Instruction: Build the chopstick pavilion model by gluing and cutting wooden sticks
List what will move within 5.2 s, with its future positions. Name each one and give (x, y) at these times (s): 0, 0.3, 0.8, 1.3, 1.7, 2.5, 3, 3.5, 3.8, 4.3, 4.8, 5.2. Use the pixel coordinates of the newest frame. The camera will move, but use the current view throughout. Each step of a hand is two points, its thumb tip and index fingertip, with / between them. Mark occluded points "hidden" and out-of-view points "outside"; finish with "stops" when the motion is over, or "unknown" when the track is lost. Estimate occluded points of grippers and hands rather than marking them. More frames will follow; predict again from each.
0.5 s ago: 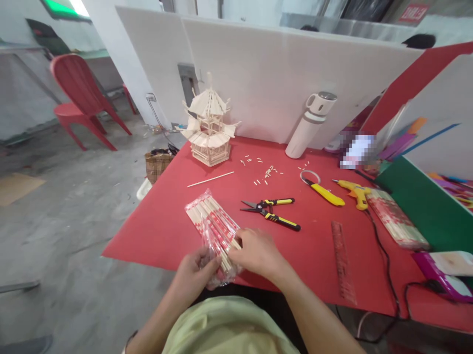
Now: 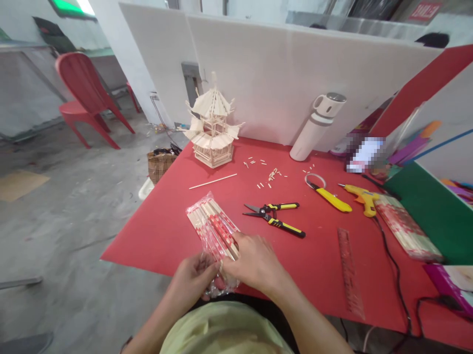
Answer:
clear plastic bag of chopsticks: (214, 239) (216, 240) (214, 245) (264, 174) (258, 134) (262, 136) stops
bunch of red-wrapped chopsticks: hidden hidden hidden hidden hidden (270, 158) (271, 163) (267, 174) (261, 183) (256, 187) (256, 186) (237, 192)
clear and red chopstick wrapper: hidden hidden hidden hidden hidden hidden hidden hidden (325, 141) (312, 146) (325, 137) (325, 219)
left hand: (226, 262)/(217, 273) (223, 265)/(214, 264) (214, 252)/(215, 253) (278, 186)/(273, 183) (268, 136)/(268, 138) (272, 145)/(270, 147) (279, 144)/(274, 146) (265, 142)/(265, 144) (267, 152)/(261, 154) (265, 153)/(260, 162) (266, 149)/(264, 160) (237, 159)/(233, 164)
right hand: (228, 260)/(231, 250) (235, 254)/(237, 252) (239, 255)/(233, 253) (284, 185)/(281, 187) (274, 140)/(271, 140) (284, 161)/(277, 173) (281, 178)/(270, 191) (295, 192)/(282, 205) (297, 196)/(284, 203) (284, 209)/(269, 216) (285, 201)/(271, 212) (358, 231)/(353, 235)

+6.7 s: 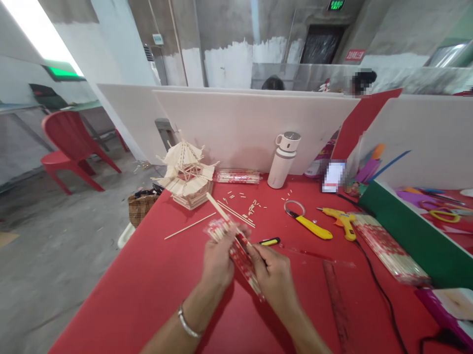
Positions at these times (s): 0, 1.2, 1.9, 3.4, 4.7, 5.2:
bunch of red-wrapped chopsticks: (238, 256) (220, 243) (215, 248) (220, 235) (226, 245) (213, 236)
clear and red chopstick wrapper: hidden hidden hidden hidden (244, 232) (320, 235)
left hand: (238, 224)/(235, 226) (206, 219)/(207, 215) (212, 209)/(212, 212) (204, 202)/(209, 214) (222, 209)/(224, 212) (206, 210)/(202, 210)
right hand: (252, 248)/(246, 260) (239, 228)/(241, 229) (259, 242)/(255, 244) (238, 244)/(239, 237) (253, 236)/(247, 242) (344, 242)/(353, 229)

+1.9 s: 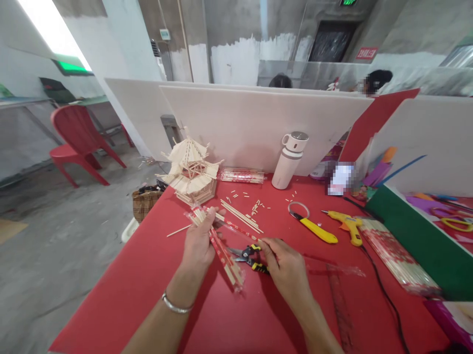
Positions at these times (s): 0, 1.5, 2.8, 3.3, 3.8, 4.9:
bunch of red-wrapped chopsticks: (218, 248) (223, 234) (229, 245) (216, 235) (230, 236) (247, 260)
clear and red chopstick wrapper: hidden hidden (248, 232) (324, 238) (312, 243) (312, 243)
left hand: (216, 208)/(216, 211) (208, 200)/(212, 212) (226, 209)/(228, 211) (210, 208)/(205, 208) (220, 210)/(227, 217) (250, 221)/(246, 234)
right hand: (263, 244)/(258, 245) (241, 244)/(242, 237) (257, 237)/(250, 242) (350, 247)/(360, 233) (247, 247)/(246, 256) (256, 234)/(252, 241)

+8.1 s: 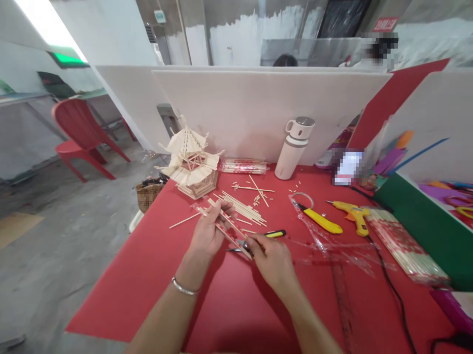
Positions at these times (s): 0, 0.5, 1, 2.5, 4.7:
bunch of red-wrapped chopsticks: (224, 232) (239, 251) (215, 228) (240, 220) hidden
left hand: (221, 200)/(223, 204) (252, 217)/(254, 220) (210, 197)/(205, 202) (246, 217)/(248, 217) (230, 227)/(232, 228)
right hand: (251, 239)/(246, 246) (258, 230)/(253, 233) (363, 242)/(381, 233) (262, 236)/(258, 243) (351, 283)/(337, 278)

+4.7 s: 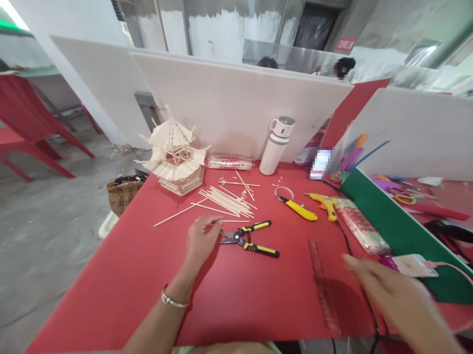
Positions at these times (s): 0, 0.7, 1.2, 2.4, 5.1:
wooden chopstick pavilion model: (175, 157) (175, 157) (175, 157) (172, 157) (139, 170)
left hand: (222, 221)/(224, 222) (230, 217)/(234, 213) (226, 212)/(225, 212) (169, 175)/(167, 180) (118, 184)/(96, 195)
right hand: (328, 258)/(317, 257) (252, 212)/(247, 211) (226, 203)/(228, 200) (234, 200)/(230, 196) (200, 257)/(202, 268)

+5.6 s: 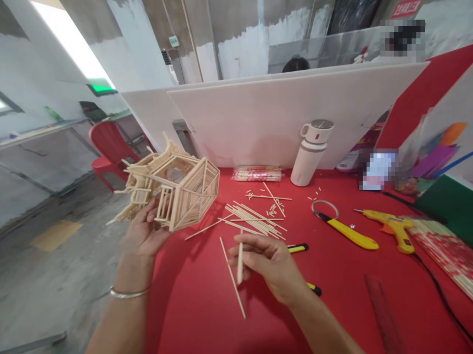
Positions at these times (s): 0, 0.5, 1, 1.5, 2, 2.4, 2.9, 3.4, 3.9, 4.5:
wooden chopstick pavilion model: (171, 189) (181, 196) (193, 195) (193, 197) (195, 199) (196, 199) (195, 200) (196, 202) (196, 202) (172, 165)
bare wooden chopstick: (240, 263) (231, 222) (217, 197) (217, 197) (218, 198) (220, 199) (220, 201) (221, 201) (221, 202) (268, 207)
left hand: (158, 203)/(148, 214) (161, 209)/(151, 220) (174, 211)/(172, 210) (177, 214)/(177, 209) (176, 214)/(175, 213) (180, 216)/(173, 215) (181, 217)/(171, 222) (181, 216)/(177, 214) (182, 216)/(174, 219) (176, 176)/(170, 192)
right hand: (242, 253)/(234, 242) (226, 218)/(225, 221) (214, 196)/(215, 203) (216, 197)/(214, 200) (215, 197)/(214, 201) (217, 196)/(216, 201) (217, 199)/(218, 202) (217, 198)/(219, 202) (217, 198)/(221, 203) (262, 209)/(259, 210)

